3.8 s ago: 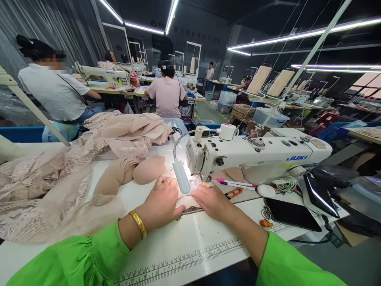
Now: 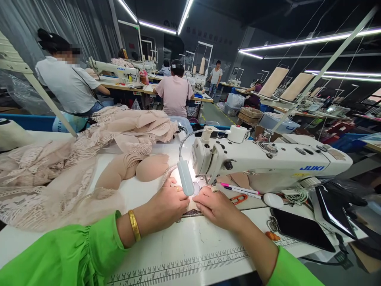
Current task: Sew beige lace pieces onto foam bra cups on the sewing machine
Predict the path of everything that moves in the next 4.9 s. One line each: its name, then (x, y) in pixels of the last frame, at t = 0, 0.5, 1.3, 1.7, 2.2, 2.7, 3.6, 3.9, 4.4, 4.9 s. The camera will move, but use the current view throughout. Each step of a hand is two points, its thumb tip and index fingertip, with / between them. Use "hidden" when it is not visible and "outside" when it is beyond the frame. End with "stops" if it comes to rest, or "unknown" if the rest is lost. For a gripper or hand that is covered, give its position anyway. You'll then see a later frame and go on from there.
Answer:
beige foam bra cup with lace: (177, 181) (176, 170) stops
beige lace piece: hidden hidden (132, 260) (141, 275) outside (154, 246) outside outside (155, 203) (151, 201)
beige foam bra cup: hidden hidden hidden hidden hidden (108, 175) outside outside (165, 207) (172, 203)
left hand: (183, 202)/(180, 209) (182, 195)/(184, 199) (139, 234)/(136, 218) (142, 253)/(142, 237) (134, 262)/(131, 256) (96, 187)/(99, 183) outside/(182, 238) outside (168, 225)/(166, 230) (179, 207)/(175, 216)
right hand: (200, 202)/(197, 208) (201, 198)/(195, 196) (171, 242)/(165, 232) (169, 247)/(172, 234) (177, 227)/(175, 235) (180, 208)/(181, 214) (166, 274)/(157, 272) (179, 273)/(174, 254) (186, 217)/(180, 223) (197, 208)/(187, 212)

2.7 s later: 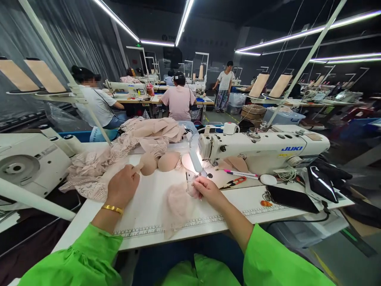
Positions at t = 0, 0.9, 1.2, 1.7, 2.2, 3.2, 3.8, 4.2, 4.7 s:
beige lace piece: (179, 205) (173, 232) (188, 235) (176, 182) (172, 181) (173, 181) (175, 174) stops
beige foam bra cup: (142, 165) (174, 226) (183, 224) (182, 184) (187, 182) stops
left hand: (136, 173)/(137, 171) (192, 229)/(196, 195) (186, 225)/(179, 213) (186, 195)/(185, 197) (193, 185)/(190, 191) (196, 184)/(200, 185) (197, 178)/(200, 180) unknown
right hand: (193, 181)/(194, 187) (189, 211)/(183, 212) (196, 203)/(192, 199) (198, 190)/(194, 196) (206, 185)/(199, 189) (209, 183)/(202, 185) (210, 180)/(202, 180) (210, 179)/(203, 180) (199, 180)/(198, 175)

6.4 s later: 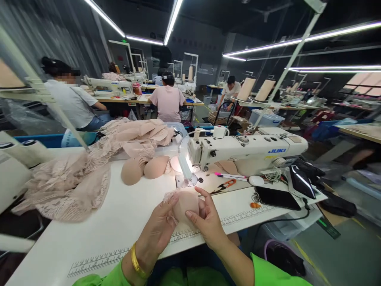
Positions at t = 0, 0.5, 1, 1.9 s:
beige lace piece: (183, 213) (188, 214) (191, 214) (193, 208)
beige foam bra cup: (186, 207) (188, 202) (189, 199) (188, 196)

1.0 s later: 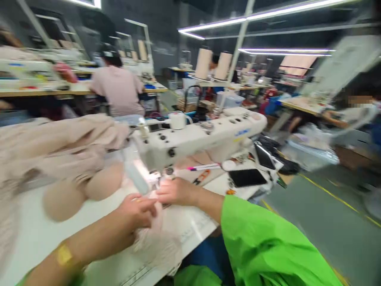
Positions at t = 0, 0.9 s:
beige lace piece: (160, 237) (162, 227)
left hand: (126, 232)/(137, 240) (137, 225)/(143, 230)
right hand: (158, 197)/(157, 200) (168, 192)/(162, 199)

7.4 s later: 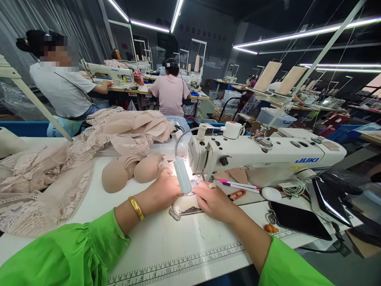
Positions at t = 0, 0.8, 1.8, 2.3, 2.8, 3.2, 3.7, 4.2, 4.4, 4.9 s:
beige lace piece: (183, 200) (156, 163) (148, 169) (144, 172) hidden hidden hidden hidden hidden hidden
beige foam bra cup: (180, 195) (156, 167) (146, 165) (142, 165) hidden hidden hidden hidden hidden hidden
orange thread snips: (236, 195) (236, 195) (236, 195) (236, 195) (236, 195) (236, 195) hidden hidden hidden (202, 211)
beige lace piece: hidden hidden hidden hidden hidden hidden hidden (104, 229) (131, 232) (146, 223)
left hand: (181, 189)/(181, 196) (163, 185)/(163, 190) unknown
right hand: (201, 196)/(194, 199) (200, 196)/(194, 198) (202, 195)/(194, 197) (199, 196)/(192, 198) (198, 200)/(193, 200) (197, 201)/(192, 201) (219, 208)/(214, 202) (232, 200)/(227, 198) (231, 203)/(226, 199) (214, 213)/(210, 211)

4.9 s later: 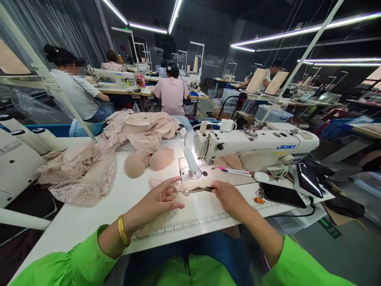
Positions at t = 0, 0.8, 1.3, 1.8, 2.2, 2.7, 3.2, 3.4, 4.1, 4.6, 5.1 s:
orange thread snips: (205, 189) (187, 197) (221, 189) (223, 173) stops
beige lace piece: (167, 191) (165, 190) (172, 192) (180, 200) (175, 215) (171, 210) (182, 204) (179, 204) (172, 207) stops
beige lace piece: (152, 213) (155, 222) (129, 205) (130, 202) stops
left hand: (184, 203)/(183, 177) (186, 208)/(183, 177) (132, 178)/(134, 164) (170, 198)/(171, 204) (185, 191)/(175, 204) (178, 184)/(172, 190) (173, 219)/(181, 210) (171, 216)/(177, 217) unknown
right hand: (214, 188)/(212, 188) (189, 198)/(192, 204) (218, 188)/(220, 191) (193, 214)/(196, 202) (189, 194)/(184, 195) (187, 204)/(185, 189) (193, 194)/(193, 187) (198, 214)/(192, 198) (183, 176)/(183, 185) (184, 178)/(183, 185) (184, 179)/(183, 184)

